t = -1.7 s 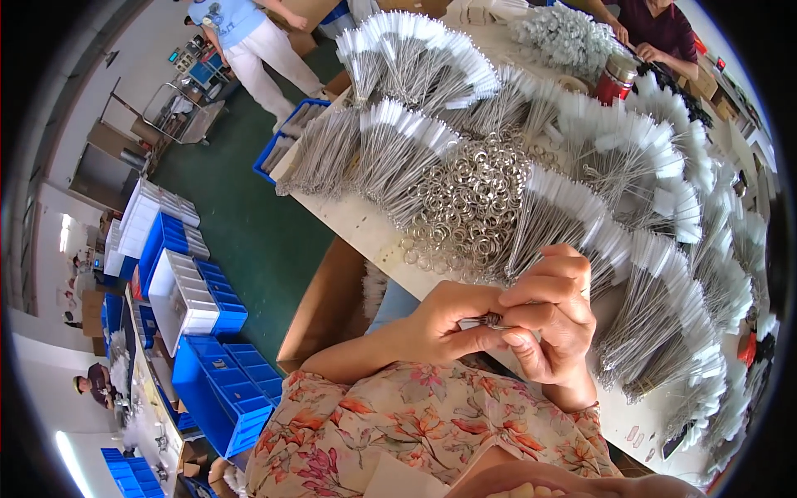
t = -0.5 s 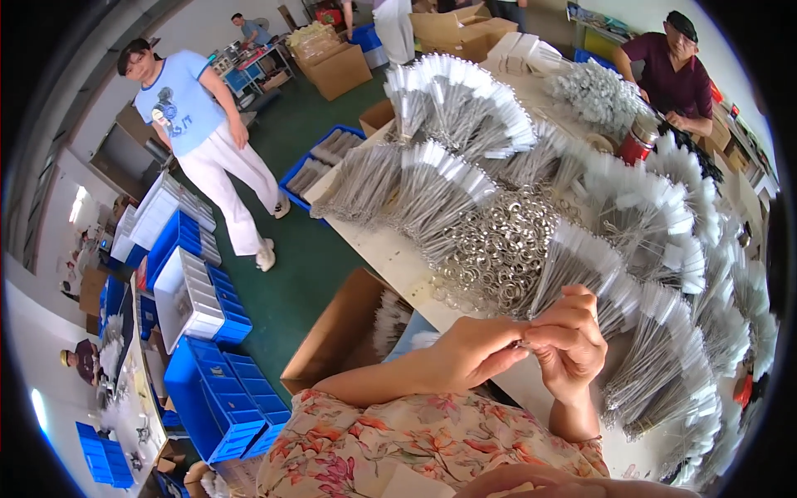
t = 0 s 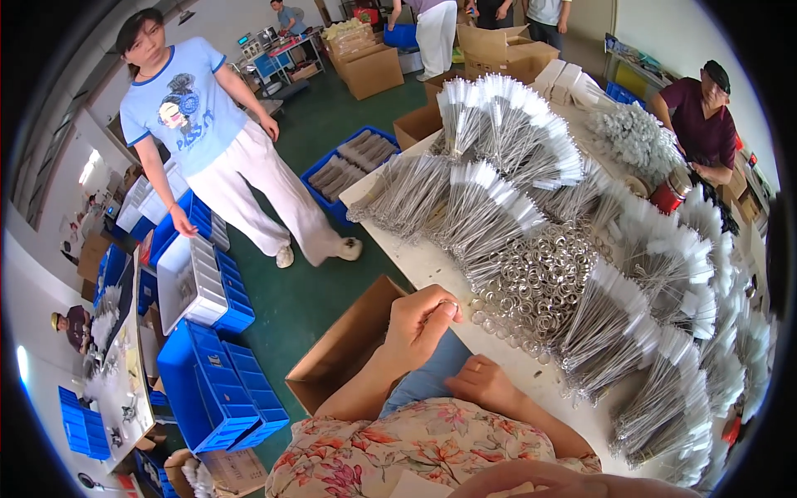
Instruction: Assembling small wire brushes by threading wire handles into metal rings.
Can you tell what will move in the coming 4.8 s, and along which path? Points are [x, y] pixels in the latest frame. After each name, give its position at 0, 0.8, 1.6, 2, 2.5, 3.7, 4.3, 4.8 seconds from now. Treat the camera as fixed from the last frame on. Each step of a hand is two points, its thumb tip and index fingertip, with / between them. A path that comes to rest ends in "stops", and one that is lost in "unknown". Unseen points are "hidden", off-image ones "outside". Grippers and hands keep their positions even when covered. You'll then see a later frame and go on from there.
bunch of wire brushes on a ring: [430, 317] [421, 309] [455, 249] [462, 280] [382, 338] [167, 270] [178, 306] [214, 332]
left hand: [451, 306]/[457, 315] [457, 307]/[460, 309] [514, 372]/[494, 348] [514, 387]/[499, 371] [432, 349]/[415, 350] [213, 282]/[204, 277] [236, 325]/[222, 319] [264, 351]/[252, 347]
right hand: [458, 387]/[458, 383] [455, 392]/[458, 390] [465, 405]/[467, 399] [450, 391]/[452, 383] [457, 396]/[459, 389] stops

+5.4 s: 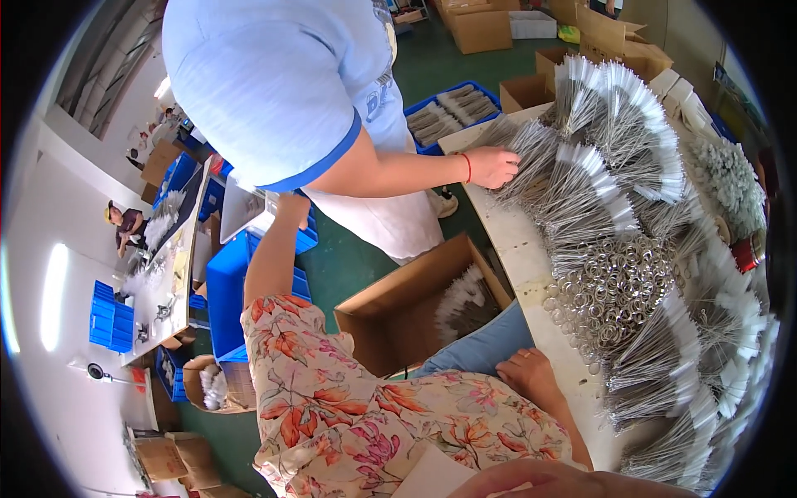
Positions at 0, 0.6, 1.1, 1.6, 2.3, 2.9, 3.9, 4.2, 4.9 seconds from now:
bunch of wire brushes on a ring: [269, 199] [268, 210] [294, 259] [411, 318] [432, 321] [470, 295] hidden hidden hidden
left hand: [292, 196]/[293, 189] [259, 400]/[260, 396] [336, 290]/[331, 284] [455, 325]/[455, 320] [469, 319]/[467, 318] [477, 309]/[482, 308] [559, 320]/[549, 319] [566, 322]/[559, 321] [555, 114]/[560, 95]
right hand: [506, 374]/[507, 372] [503, 373]/[506, 372] [502, 375]/[504, 373] [502, 375]/[507, 374] [501, 376]/[504, 374] [500, 380]/[504, 379] [493, 374]/[501, 375] [493, 372]/[496, 372] [487, 378]/[488, 374]

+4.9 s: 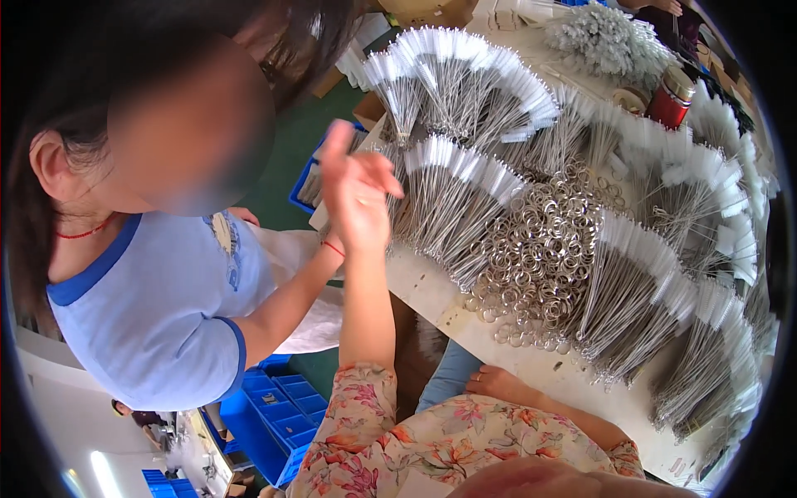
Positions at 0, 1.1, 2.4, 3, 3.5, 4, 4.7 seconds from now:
small white wire brush: hidden hidden hidden [493, 28] [522, 44] [551, 64] [439, 287]
bunch of white wire brushes: hidden hidden hidden hidden hidden [676, 119] [724, 266]
left hand: [344, 163]/[349, 129] [527, 308]/[527, 296] [467, 117]/[470, 114] [491, 41]/[488, 39] [567, 132]/[563, 135] [575, 87]/[567, 86] [446, 297]/[480, 298]
right hand: [473, 401]/[473, 397] [476, 392]/[479, 390] [474, 385]/[463, 378] [641, 194]/[644, 195] [648, 153]/[651, 153] [664, 132]/[660, 121] [720, 291]/[723, 281]

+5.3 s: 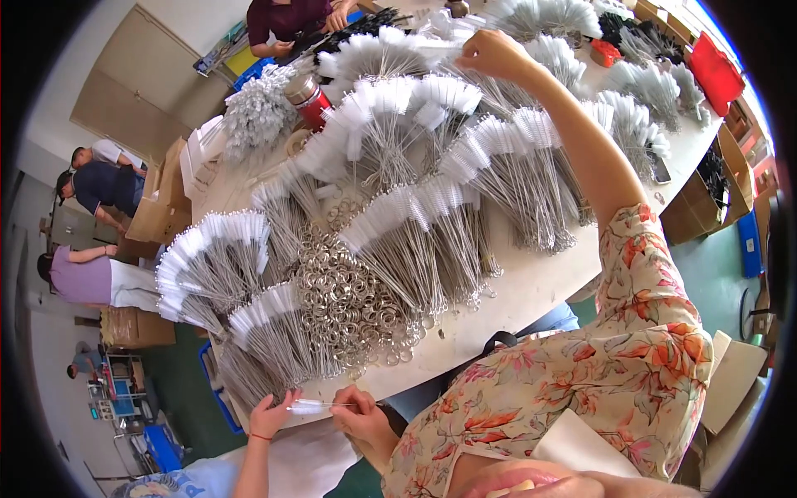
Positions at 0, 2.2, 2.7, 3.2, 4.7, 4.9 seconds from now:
small white wire brush: [321, 406] [259, 346] [367, 319] [366, 328] hidden hidden
bunch of white wire brushes: [448, 52] hidden hidden hidden [326, 378] [359, 405]
left hand: [330, 400]/[350, 379] [277, 364]/[298, 347] [373, 351]/[406, 342] [372, 345]/[396, 338] [334, 363]/[330, 354] [335, 371]/[324, 360]

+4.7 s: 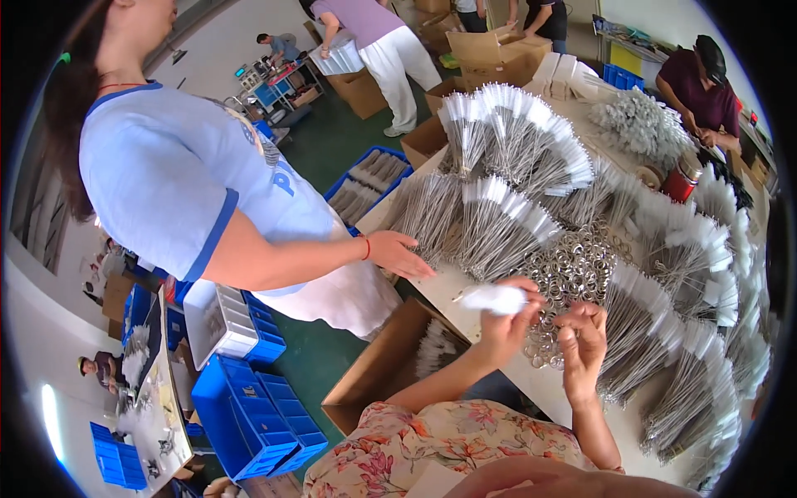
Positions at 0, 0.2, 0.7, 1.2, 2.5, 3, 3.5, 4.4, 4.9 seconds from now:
bunch of white wire brushes: [511, 300] [503, 344] [571, 308] [596, 379] [590, 389] [584, 352] [581, 351] [567, 349] [517, 310]
metal ring: hidden hidden hidden hidden [546, 303] [542, 286] [515, 313] [505, 308] [510, 299]
left hand: [532, 303]/[537, 295] [536, 310]/[544, 296] [374, 239]/[361, 210] [559, 376]/[579, 323] [548, 296]/[550, 294] [546, 278]/[548, 276] [517, 310]/[527, 297] [499, 308]/[512, 286] [499, 306]/[510, 284]
right hand: [558, 335]/[561, 316] [556, 309]/[539, 307] [572, 288]/[559, 288] [541, 371]/[537, 363] [565, 350]/[563, 346] [561, 319]/[558, 318] [519, 342]/[523, 326] [505, 337]/[510, 327] [525, 305]/[514, 310]

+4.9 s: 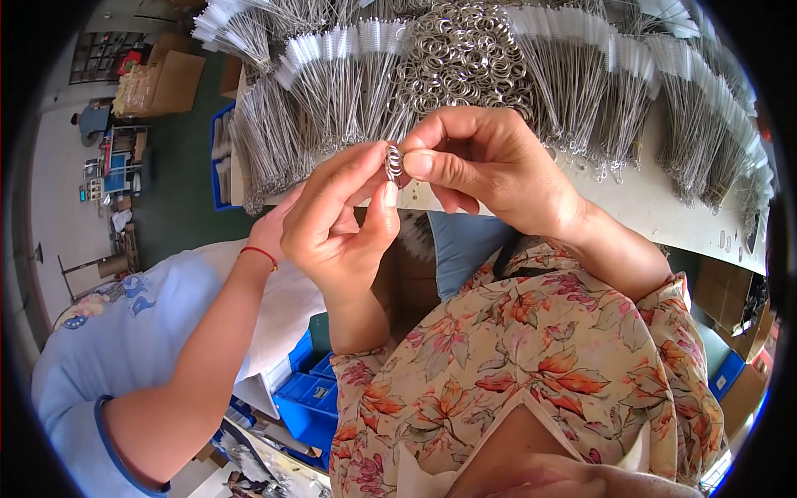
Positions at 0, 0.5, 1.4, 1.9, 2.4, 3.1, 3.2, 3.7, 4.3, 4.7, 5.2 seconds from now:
bunch of white wire brushes: [417, 166] [409, 188] [585, 191] stops
metal ring: [392, 163] [389, 178] [511, 198] [506, 191] stops
pair of thin wire brushes: hidden hidden hidden [294, 53] [256, 111] [183, 99] [173, 97] [250, 74] [283, 130] [322, 106] [369, 76]
few white wire brushes: hidden hidden hidden hidden hidden [696, 83] [697, 86] [696, 73] [757, 162] hidden [448, 73]
left hand: [388, 182]/[372, 146] [378, 184]/[374, 148] [333, 86]/[327, 94] [296, 79]/[295, 78] [271, 121]/[267, 128] [210, 107]/[210, 104] [193, 110]/[191, 99] [277, 104]/[290, 88] [310, 162]/[325, 146] [352, 145]/[378, 132] [457, 102]/[452, 88]
right hand: [412, 161]/[408, 174] [415, 188]/[413, 188] [530, 207]/[523, 197] [569, 58]/[582, 57] [577, 63]/[588, 59] [703, 89]/[697, 82] [700, 96]/[698, 93] [707, 86]/[706, 83] [751, 164]/[754, 172] unknown

